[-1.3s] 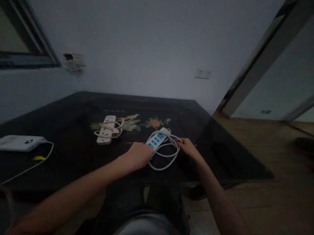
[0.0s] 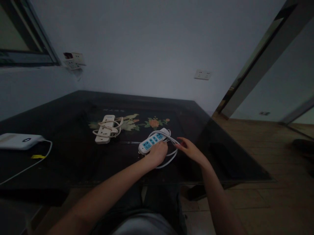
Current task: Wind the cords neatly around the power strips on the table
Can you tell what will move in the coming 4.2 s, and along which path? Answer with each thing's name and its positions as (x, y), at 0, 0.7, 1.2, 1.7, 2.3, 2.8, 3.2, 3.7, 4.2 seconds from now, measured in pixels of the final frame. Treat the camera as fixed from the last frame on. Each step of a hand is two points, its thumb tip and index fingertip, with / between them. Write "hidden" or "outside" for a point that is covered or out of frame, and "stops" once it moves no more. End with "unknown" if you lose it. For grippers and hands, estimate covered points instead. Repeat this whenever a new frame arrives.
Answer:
white power strip with blue sockets and cord: (154, 141) (155, 140) (156, 140) (156, 139) (155, 139) (156, 138) (154, 141) (152, 146) (149, 149)
left hand: (163, 147)/(165, 147) (167, 146)/(169, 146) (148, 159)/(149, 153) (155, 152)/(156, 148) (160, 153)/(160, 150) (151, 148)/(159, 144) (149, 152)/(156, 144) (148, 153)/(151, 146) (149, 141)/(149, 142)
right hand: (178, 143)/(176, 139) (172, 147)/(169, 149) (173, 147)/(170, 148) (168, 153)/(165, 150) (165, 152)/(164, 150) (179, 150)/(179, 149) (217, 141)/(217, 137) (239, 144)/(247, 143) (231, 145)/(235, 144)

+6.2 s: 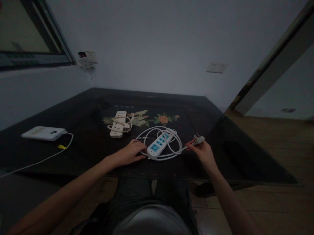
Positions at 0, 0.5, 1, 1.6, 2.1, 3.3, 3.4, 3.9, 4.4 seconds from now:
white power strip with blue sockets and cord: (160, 144) (161, 145) (161, 144) (161, 144) (165, 142) (169, 142) (168, 145) stops
left hand: (145, 157)/(148, 154) (148, 152)/(150, 153) (136, 137)/(138, 138) (153, 146)/(156, 145) (152, 147)/(155, 149) (146, 103)/(146, 104) (150, 99)/(150, 101) (157, 87)/(155, 102) (144, 91)/(144, 104)
right hand: (187, 144)/(192, 142) (177, 148)/(179, 141) (176, 149)/(174, 142) (168, 155)/(166, 147) (160, 158)/(154, 157) (169, 167)/(164, 163) (174, 159)/(168, 154) (159, 118)/(158, 112) (164, 116)/(162, 117)

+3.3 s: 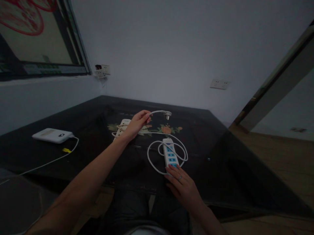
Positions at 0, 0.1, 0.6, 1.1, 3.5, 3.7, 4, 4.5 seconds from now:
left hand: (152, 115)/(152, 116) (156, 112)/(156, 113) (163, 101)/(160, 115) (151, 104)/(150, 116) unknown
right hand: (170, 182)/(164, 177) (175, 174)/(170, 168) (163, 129)/(162, 123) (167, 128)/(165, 129) (201, 137)/(203, 135) (202, 138)/(203, 134) (187, 149)/(184, 148) (167, 172)/(171, 158)

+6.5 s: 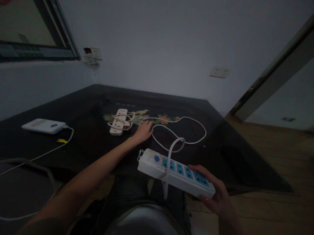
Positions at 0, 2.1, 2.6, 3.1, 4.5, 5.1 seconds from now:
white power strip with blue sockets and cord: (177, 174) (182, 169) (206, 166) (208, 160) (183, 148) (197, 150)
left hand: (155, 133)/(158, 126) (174, 167)/(178, 163) (162, 179)/(165, 183) (160, 165)/(154, 167) (167, 171)/(170, 173) (158, 159)/(157, 162)
right hand: (201, 197)/(192, 169) (191, 193)/(191, 163) unknown

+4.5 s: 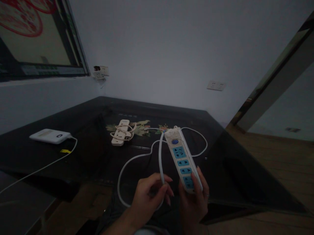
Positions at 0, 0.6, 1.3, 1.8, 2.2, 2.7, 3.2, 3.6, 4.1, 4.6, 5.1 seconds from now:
white power strip with blue sockets and cord: (183, 159) (197, 162) (255, 117) (197, 132) (178, 134) (171, 146) (168, 164) (166, 165) (168, 173) (172, 170) (172, 169)
left hand: (167, 183)/(169, 186) (158, 170)/(157, 174) (196, 140)/(185, 138) (189, 149)/(189, 150) (182, 149)/(174, 129) (170, 160)/(170, 143) (164, 178)/(170, 158) (164, 178)/(169, 160) (164, 184)/(170, 170) (165, 176)/(166, 164) (161, 166)/(165, 156)
right hand: (183, 181)/(191, 174) (193, 182)/(207, 176) (217, 143)/(259, 144) (185, 152)/(203, 146) (171, 157)/(187, 146) (201, 151)/(197, 142) (178, 145)/(177, 140) (174, 144)/(174, 140) (174, 161)/(174, 159) (168, 167)/(170, 168) (166, 166)/(167, 164)

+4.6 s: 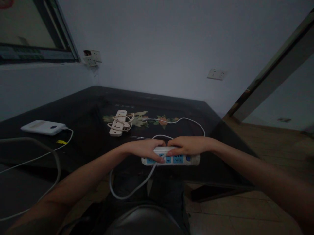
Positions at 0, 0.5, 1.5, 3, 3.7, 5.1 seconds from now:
white power strip with blue sockets and cord: (171, 157) (171, 157) (169, 149) (171, 174) (180, 154) (179, 149)
left hand: (164, 163)/(165, 153) (161, 154)/(164, 145) (163, 146)/(159, 141) unknown
right hand: (167, 155)/(169, 156) (166, 154)/(166, 153) (165, 146)/(163, 139) (167, 178)/(158, 155) (167, 144)/(169, 140) (187, 153)/(173, 142)

